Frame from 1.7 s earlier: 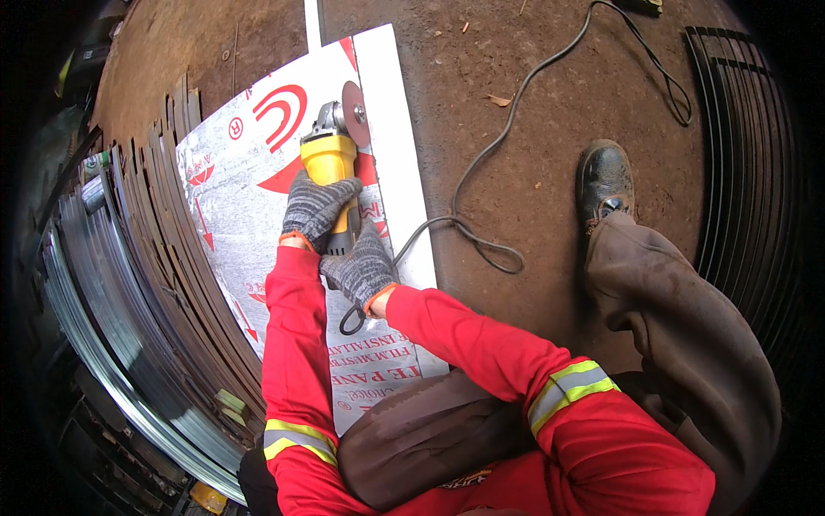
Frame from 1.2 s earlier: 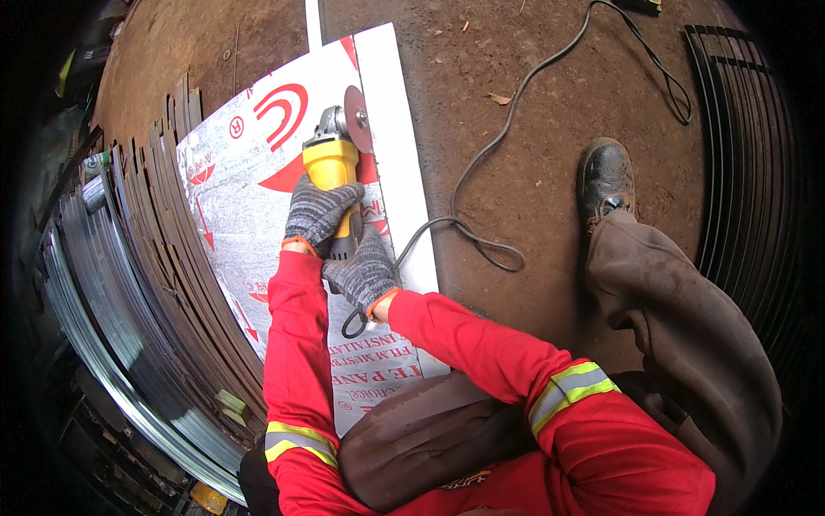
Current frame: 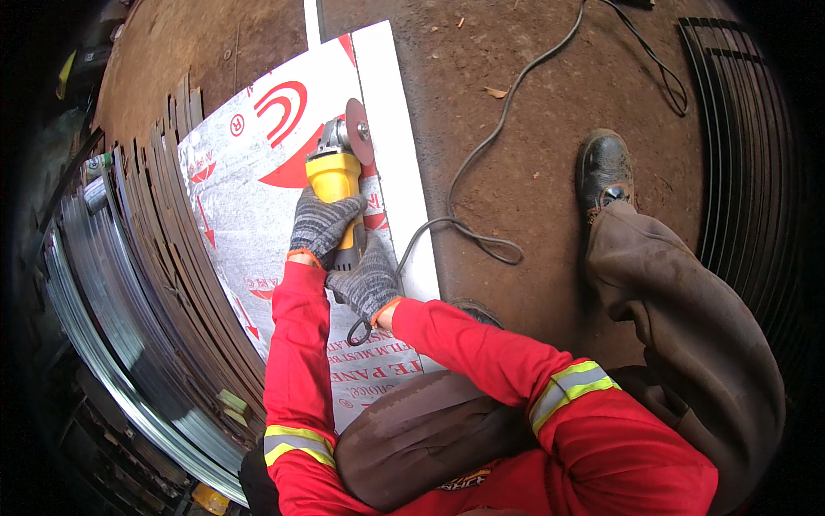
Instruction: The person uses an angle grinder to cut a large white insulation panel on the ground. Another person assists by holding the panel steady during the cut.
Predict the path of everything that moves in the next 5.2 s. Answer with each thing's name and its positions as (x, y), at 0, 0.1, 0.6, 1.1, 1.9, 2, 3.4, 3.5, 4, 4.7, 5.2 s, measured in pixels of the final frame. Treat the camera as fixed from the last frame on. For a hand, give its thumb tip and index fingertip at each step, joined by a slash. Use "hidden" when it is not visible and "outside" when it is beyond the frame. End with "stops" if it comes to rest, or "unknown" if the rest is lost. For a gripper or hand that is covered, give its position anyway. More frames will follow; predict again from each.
yellow angle grinder: (335, 178) (337, 179) (339, 183) (339, 193) (341, 201) (341, 202) (348, 221) (347, 223) (352, 234) (355, 245) (359, 252)
left hand: (357, 203)/(340, 188) (359, 204)/(342, 190) (363, 207)/(345, 193) (361, 216)/(343, 201) (367, 225)/(346, 214) (367, 226)/(345, 215) unknown
right hand: (321, 275)/(357, 236) (321, 277)/(358, 238) (324, 282)/(361, 246) (326, 290)/(365, 256) (329, 297)/(368, 261) (330, 298)/(369, 261) (334, 315)/(374, 281) (334, 317)/(374, 282) (338, 325)/(376, 291) (346, 332)/(380, 299) (349, 337)/(381, 308)

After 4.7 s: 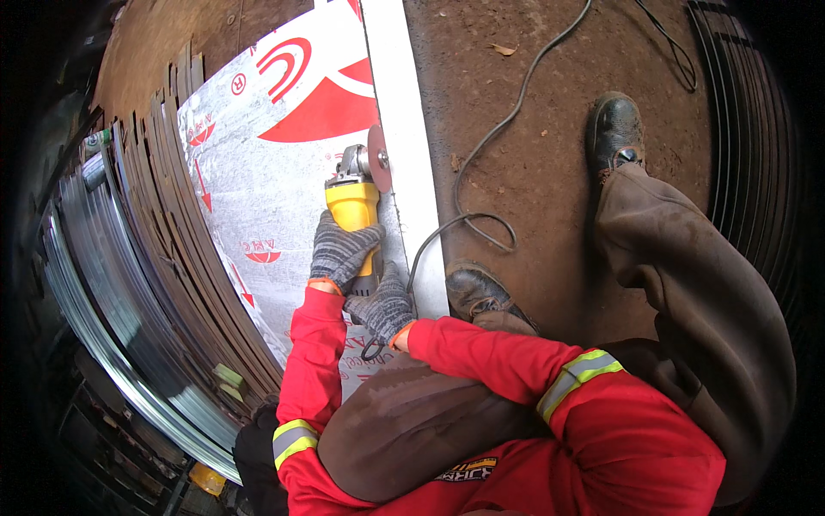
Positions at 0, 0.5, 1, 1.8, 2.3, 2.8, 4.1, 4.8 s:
yellow angle grinder: (353, 205) (357, 212) (359, 222) (264, 298) (310, 346) (349, 254) (351, 233) (353, 227)
dark power cord: (456, 191) (456, 191) (456, 191) (476, 192) (627, 220) (519, 266) stops
left hand: (376, 229)/(351, 216) (378, 238)/(351, 225) (381, 247)/(352, 233) (291, 316)/(266, 278) (342, 348)/(316, 325) (374, 268)/(353, 249) (377, 254)/(358, 241) (377, 249)/(361, 239)
right hand: (342, 299)/(379, 264) (346, 304)/(380, 274) (344, 314)/(379, 284) (442, 297)/(425, 266) (630, 286)/(621, 265) (373, 341)/(382, 285) (346, 317)/(378, 269) (345, 313)/(374, 267)

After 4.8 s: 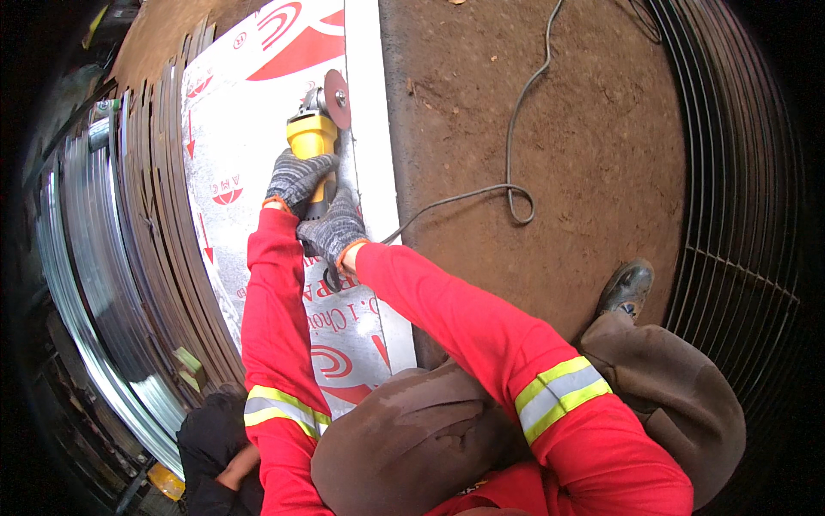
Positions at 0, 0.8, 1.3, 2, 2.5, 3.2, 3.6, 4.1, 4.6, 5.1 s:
yellow angle grinder: (313, 141) (313, 145) (310, 150) (313, 159) (314, 165) (314, 176) (316, 182) (318, 189) (319, 199) (318, 207)
left hand: (333, 160)/(321, 158) (333, 164)/(319, 162) (332, 171)/(318, 169) (333, 181)/(320, 175) (333, 188)/(319, 180) (335, 200)/(320, 188) (337, 204)/(321, 192) (338, 212)/(323, 199) (338, 222)/(324, 208) (338, 230)/(323, 215)
right hand: (294, 229)/(332, 191) (295, 235)/(333, 197) (293, 241)/(330, 203) (297, 250)/(333, 209) (297, 257)/(340, 208) (301, 269)/(339, 224) (303, 271)/(338, 226) (306, 277)/(342, 238) (301, 289)/(336, 248) (305, 295)/(339, 251)

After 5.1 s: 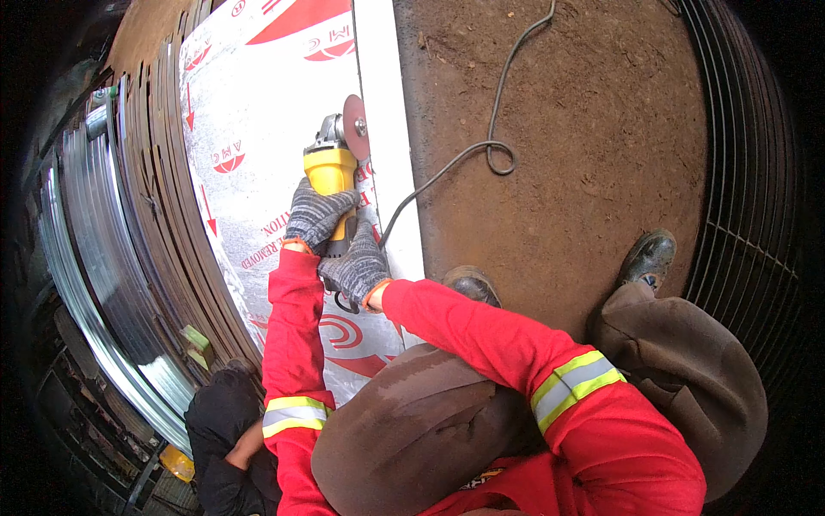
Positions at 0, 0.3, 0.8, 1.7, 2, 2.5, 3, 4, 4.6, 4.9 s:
yellow angle grinder: (331, 172) (332, 176) (332, 186) (329, 204) (332, 207) (331, 218) (335, 230) (305, 399) (354, 271) (348, 244)
dark power cord: (490, 139) (490, 139) (490, 139) (490, 139) (490, 139) (490, 139) (490, 139) (624, 226) (540, 203) (540, 203)
left hand: (352, 195)/(337, 180) (353, 200)/(336, 183) (353, 209)/(336, 192) (354, 227)/(336, 208) (355, 232)/(337, 213) (354, 241)/(332, 219) (355, 255)/(336, 232) (330, 398)/(301, 374) (381, 286)/(356, 264) (373, 256)/(354, 235)
right hand: (318, 264)/(353, 217) (320, 269)/(357, 225) (318, 278)/(359, 230) (326, 293)/(360, 249) (328, 296)/(360, 252) (322, 309)/(357, 261) (323, 324)/(357, 274) (592, 268)/(608, 256) (389, 346)/(387, 294) (353, 328)/(367, 285)

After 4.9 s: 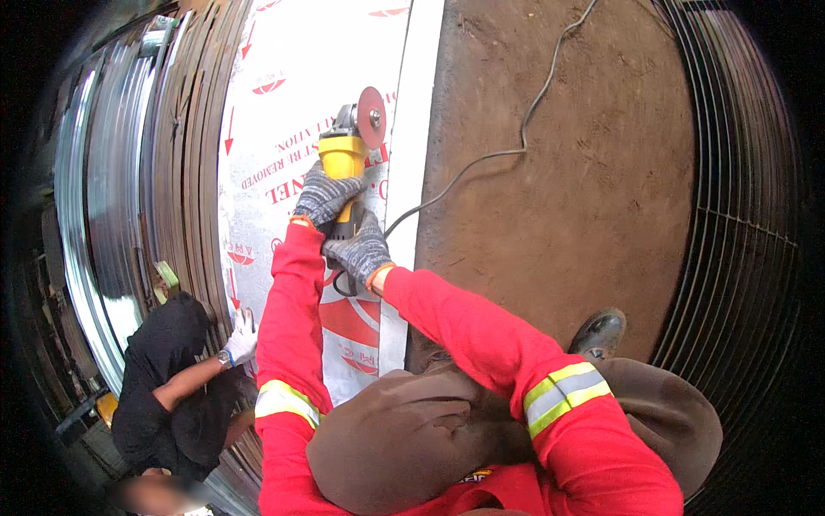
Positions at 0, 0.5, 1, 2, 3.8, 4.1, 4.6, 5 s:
yellow angle grinder: (343, 161) (353, 145) (352, 143) (348, 141) (346, 160) (346, 164) (344, 167) (343, 172)
left hand: (362, 182)/(350, 164) (369, 167)/(357, 158) (368, 165)/(356, 159) (361, 165)/(349, 156) (362, 183)/(347, 171) (362, 190)/(348, 177) (359, 191)/(348, 178) (358, 198)/(343, 182)
right hand: (320, 241)/(347, 213) (319, 224)/(354, 201) (320, 222)/(354, 191) (313, 219)/(350, 186) (313, 239)/(352, 216) (310, 243)/(347, 222) (307, 246)/(346, 229) (307, 252)/(350, 229)

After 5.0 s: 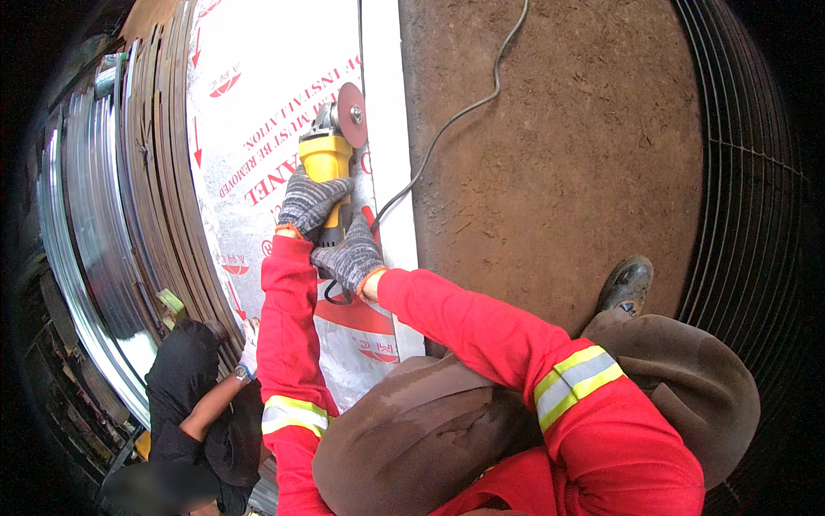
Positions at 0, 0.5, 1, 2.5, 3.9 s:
yellow angle grinder: (326, 159) (327, 165) (328, 173) (328, 187) (329, 187)
left hand: (348, 184)/(329, 169) (347, 188)/(334, 173) (349, 195)/(334, 179) (352, 213)/(332, 193) (351, 212)/(331, 192)
right hand: (307, 252)/(347, 215) (308, 258)/(352, 219) (317, 266)/(356, 217) (312, 282)/(351, 243) (307, 283)/(348, 244)

